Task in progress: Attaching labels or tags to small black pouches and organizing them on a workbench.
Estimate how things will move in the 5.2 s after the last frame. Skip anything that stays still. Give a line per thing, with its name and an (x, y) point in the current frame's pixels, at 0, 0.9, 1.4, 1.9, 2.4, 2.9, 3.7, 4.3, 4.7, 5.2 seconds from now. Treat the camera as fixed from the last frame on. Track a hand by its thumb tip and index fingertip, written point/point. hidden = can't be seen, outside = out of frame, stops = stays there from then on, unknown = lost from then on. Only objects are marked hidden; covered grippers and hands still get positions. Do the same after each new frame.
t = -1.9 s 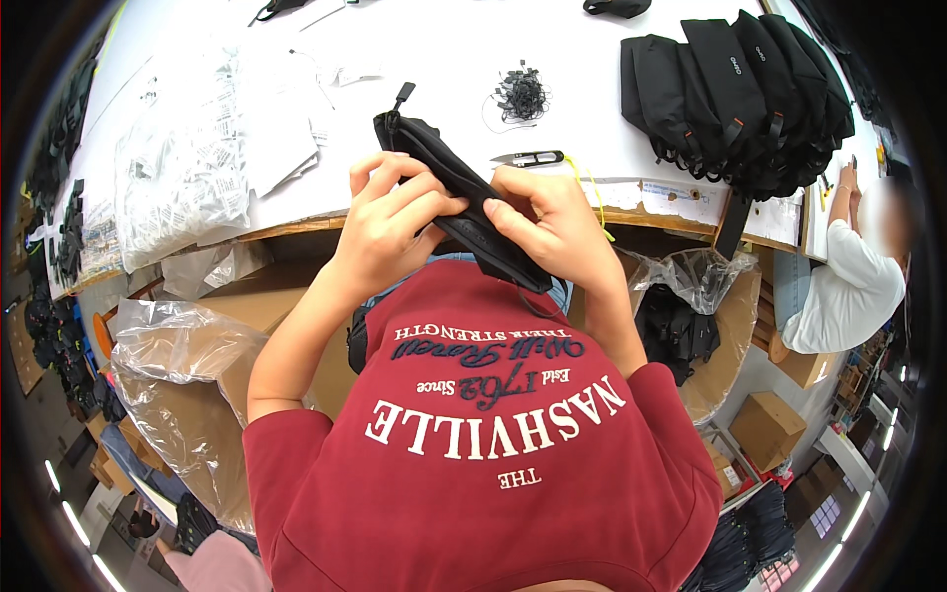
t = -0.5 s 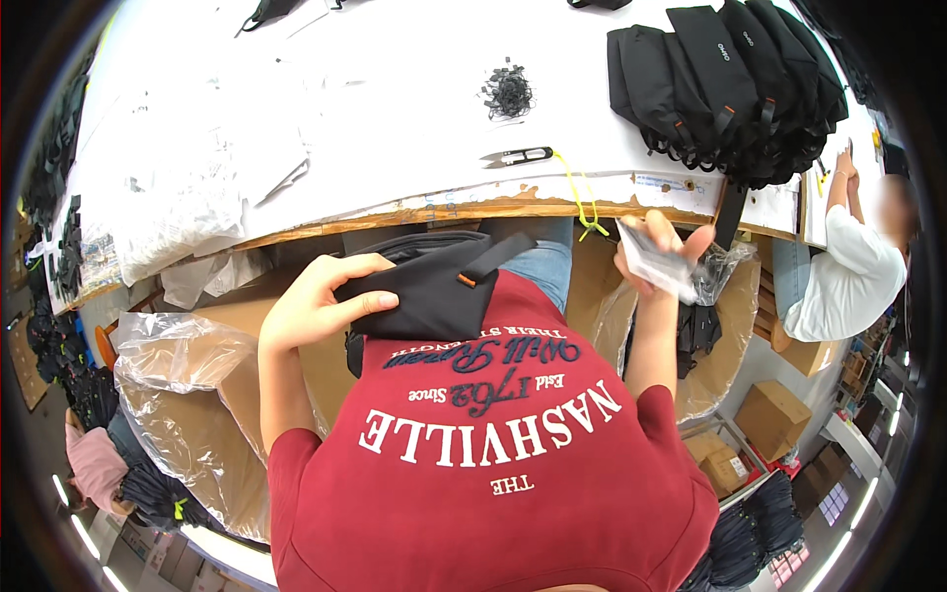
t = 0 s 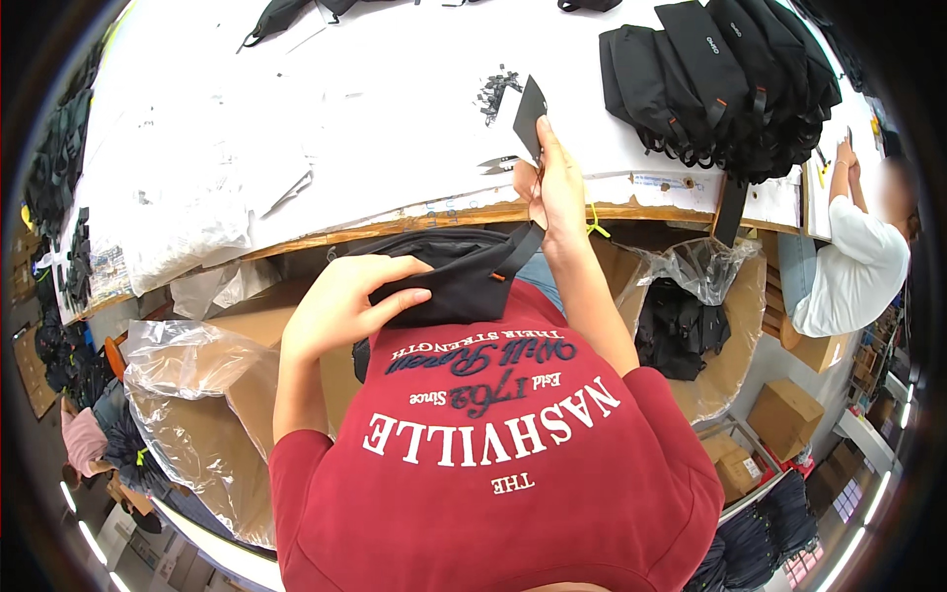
black zippered pouch: (444, 277) (442, 243) (455, 188) (395, 168) (402, 179) (440, 226) (371, 193) (377, 220) (365, 273) (380, 290)
small white desiccant packet: hidden (345, 109) (399, 94) hidden hidden hidden hidden hidden hidden hidden
thread snips with yellow cord: (500, 163) (500, 163) (500, 163) (500, 163) (500, 163) (500, 163) (500, 163) (500, 163) (517, 163) (472, 228)
left hand: (425, 297)/(425, 275) (369, 130)/(367, 115) (396, 108)/(397, 99) (347, 145)/(358, 129) (327, 123)/(345, 112) (423, 137)/(443, 127) (317, 104)/(336, 91) (386, 177)/(387, 161) (360, 259)/(384, 230) (380, 293)/(413, 263)
right hand: (544, 121)/(529, 144) (484, 271)/(486, 255) (506, 224)/(503, 212) (466, 200)/(465, 186) (493, 208)/(502, 202) (465, 128)/(463, 108) (465, 283)/(455, 271) (477, 140)/(460, 109) (518, 171)/(520, 149) (482, 239)/(471, 207)

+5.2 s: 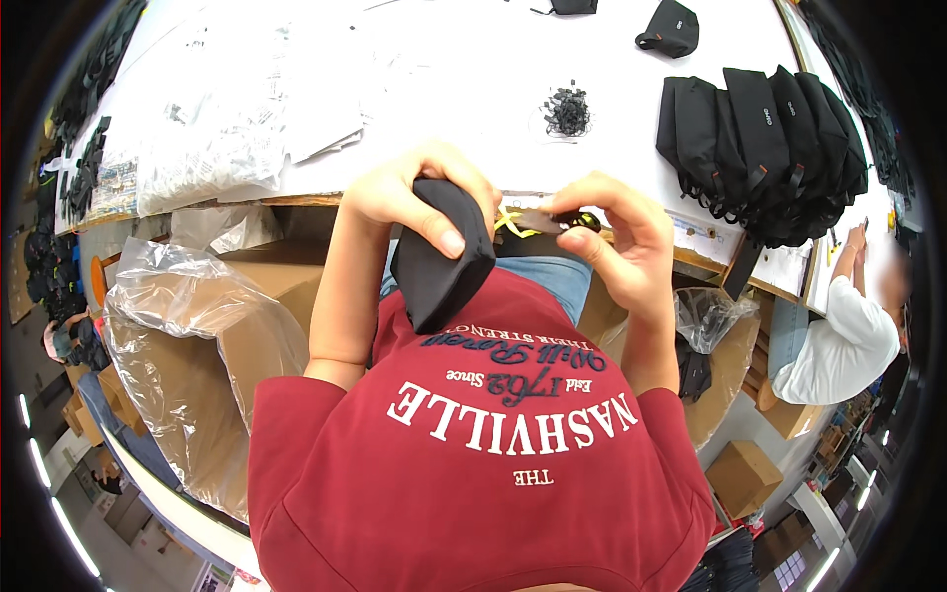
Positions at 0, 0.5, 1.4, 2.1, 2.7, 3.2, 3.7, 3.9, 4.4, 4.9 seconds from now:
black zippered pouch: (441, 259) (442, 260) (444, 263) (423, 246) (456, 124) (500, 163) (541, 192) hidden (864, 132) (867, 123)
thread snips with yellow cord: (553, 222) (538, 233) (540, 234) (567, 173) hidden hidden hidden (533, 157) stops
left hand: (443, 261)/(479, 240) (444, 267)/(481, 240) (445, 271)/(484, 246) (425, 231)/(458, 206) (378, 107)/(395, 100) (435, 171)/(419, 107) (438, 161)/(447, 136) (317, 107)/(296, 88) (311, 141)/(280, 127) (331, 134)/(287, 126)
right hand: (554, 235)/(552, 202) (539, 255)/(535, 215) (540, 249)/(535, 218) (562, 187)/(564, 160) (534, 157)/(548, 113) (542, 173)/(564, 130) (597, 199)/(600, 179) (865, 199)/(873, 199) (855, 145)/(870, 138) unknown

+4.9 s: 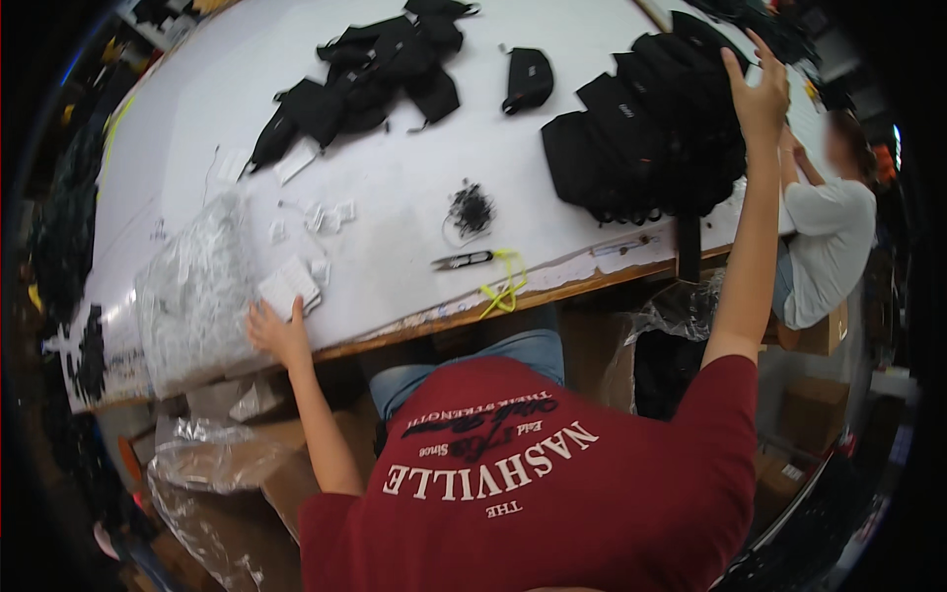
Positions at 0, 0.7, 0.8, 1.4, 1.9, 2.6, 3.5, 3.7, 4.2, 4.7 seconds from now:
black and white hang tag: (287, 284) (292, 302) (296, 306) (323, 320) (378, 278) (398, 281) (383, 273) (393, 291) (387, 288) (408, 314)
black string tag fastener: hidden hidden hidden (413, 229) (405, 251) hidden (414, 274) (410, 263) (405, 262) (411, 287)
left hand: (298, 299)/(261, 302) (304, 299)/(288, 294) (312, 299)/(295, 294) (331, 309)/(324, 300) (395, 279)/(376, 260) (406, 285)/(392, 266) (402, 277)/(381, 256) (397, 276)/(388, 264) (399, 284)/(395, 272) (404, 287)/(406, 287)
right hand: (724, 51)/(744, 32) (466, 264)/(470, 249) (460, 263)/(464, 248) (427, 226)/(437, 226) (409, 239)/(410, 242) (418, 271)/(418, 246) (425, 280)/(430, 274) (422, 269)/(428, 260) (417, 270)/(423, 262) (421, 289)/(423, 283)

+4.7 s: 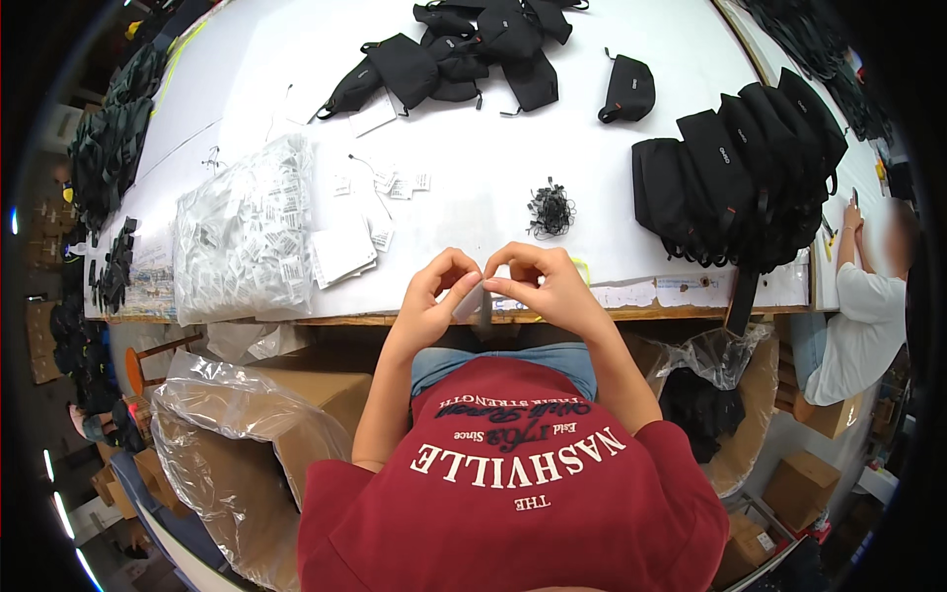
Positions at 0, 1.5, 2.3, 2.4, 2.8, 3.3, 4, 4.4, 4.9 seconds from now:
black and white hang tag: (472, 303) (552, 196) (560, 199) (564, 218) (525, 273) (500, 291) (461, 319) (479, 323) (485, 336)
black string tag fastener: (484, 278) (576, 171) (586, 171) (589, 179) (534, 252) (455, 300) (478, 284) (491, 286) (489, 300)
black zippered pouch: hidden (441, 58) (494, 238) (495, 236) (420, 250) (423, 275) (415, 276) (420, 277) (424, 280)
black zippered pouch: hidden (463, 93) (428, 237) (419, 241) (464, 244) stops
bunch of black zippered pouches: (471, 52) (495, 62) (443, 162) (432, 165) stops
left hand: (477, 277)/(478, 277) (457, 71)/(439, 66) (492, 248)/(507, 236) (493, 254)/(501, 242) (444, 292)/(439, 276) (449, 309)/(450, 297) (452, 297)/(451, 290) (477, 298)/(475, 294) (480, 308)/(476, 307)
right hand: (493, 283)/(497, 277) (576, 171)/(574, 179) (591, 178)/(587, 183) (590, 188)/(586, 194) (541, 261)/(542, 264) (465, 314)/(463, 304) (509, 281)/(501, 274) (507, 281)/(505, 280) (501, 296)/(500, 293)

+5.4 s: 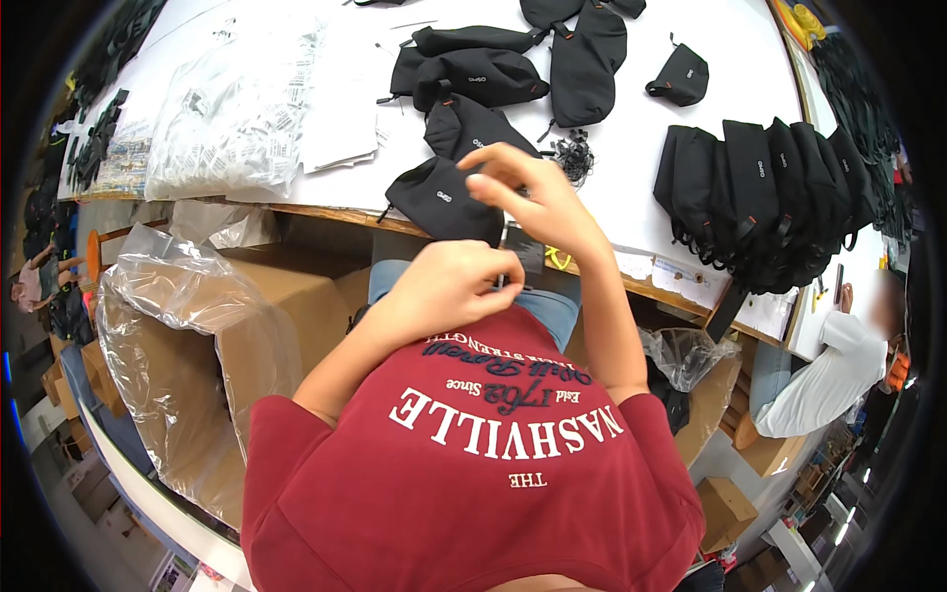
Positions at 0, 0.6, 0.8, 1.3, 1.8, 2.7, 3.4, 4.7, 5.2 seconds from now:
black and white hang tag: (522, 252) hidden hidden hidden hidden hidden hidden (494, 254) (504, 239)
black zippered pouch: (444, 203) (463, 197) (467, 205) (451, 194) (451, 179) (464, 155) (459, 166) (430, 165) (432, 164)
left hand: (510, 290)/(504, 285) (460, 248)/(464, 217) (451, 239)/(461, 212) (438, 235)/(459, 215) (438, 229)/(456, 204) (436, 190)/(432, 148) (448, 201)/(449, 173) (391, 177)/(395, 145) (393, 184)/(397, 149)
right hand: (474, 191)/(470, 179) (503, 203)/(489, 184) (513, 213)/(497, 189) (510, 233)/(490, 201) (511, 231)/(499, 199) (513, 236)/(496, 206) (505, 258)/(484, 235) (508, 250)/(539, 184) (499, 248)/(505, 222)

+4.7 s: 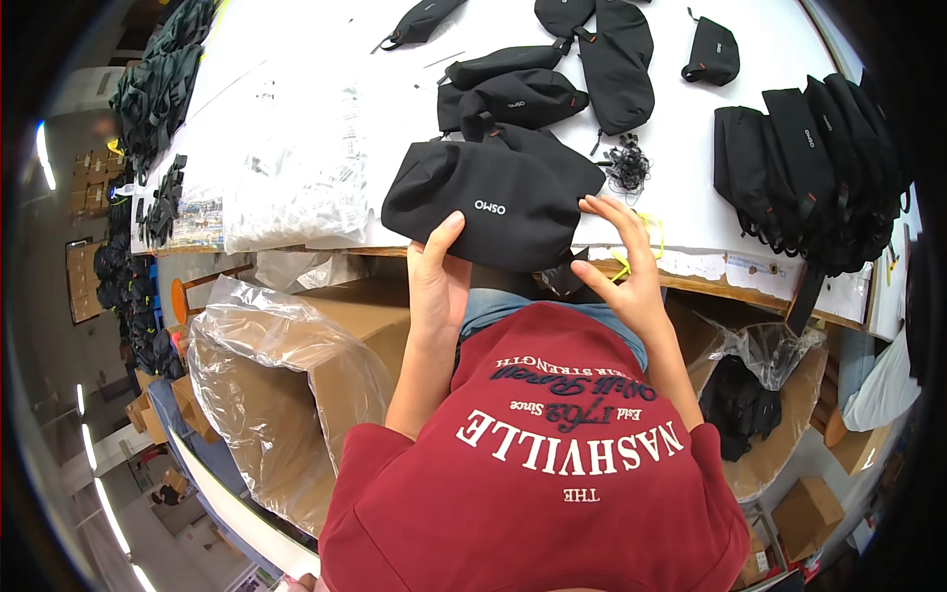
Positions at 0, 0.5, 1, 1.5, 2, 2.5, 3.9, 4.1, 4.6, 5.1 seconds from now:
black and white hang tag: (559, 278) (574, 258) (603, 295) (652, 354) (655, 228) (672, 180) hidden hidden hidden hidden
black string tag fastener: hidden hidden (579, 238) (593, 273) hidden hidden hidden hidden hidden hidden
black zippered pouch: (485, 201) (487, 201) (455, 189) (464, 188) (507, 242) (561, 299) (554, 267) (560, 252) (563, 241) (529, 227)
small white desiccant packet: hidden hidden hidden hidden hidden hidden (442, 165) (442, 166) (538, 183) hidden
left hand: (449, 219)/(450, 187) (453, 225)/(452, 190) (416, 225)/(421, 195) (455, 233)/(441, 196) (487, 257)/(481, 243) (539, 327)/(538, 309) (451, 170)/(443, 161) (451, 171)/(443, 160) (527, 185)/(522, 175) (483, 184)/(499, 164)
right hand: (574, 271)/(594, 202) (570, 268)/(572, 241) (610, 259)/(621, 265) (646, 327)/(625, 295) (674, 232)/(654, 213) (675, 193)/(664, 214) (595, 305)/(599, 291) (601, 292)/(604, 281) (605, 285)/(605, 272) (588, 260)/(598, 270)

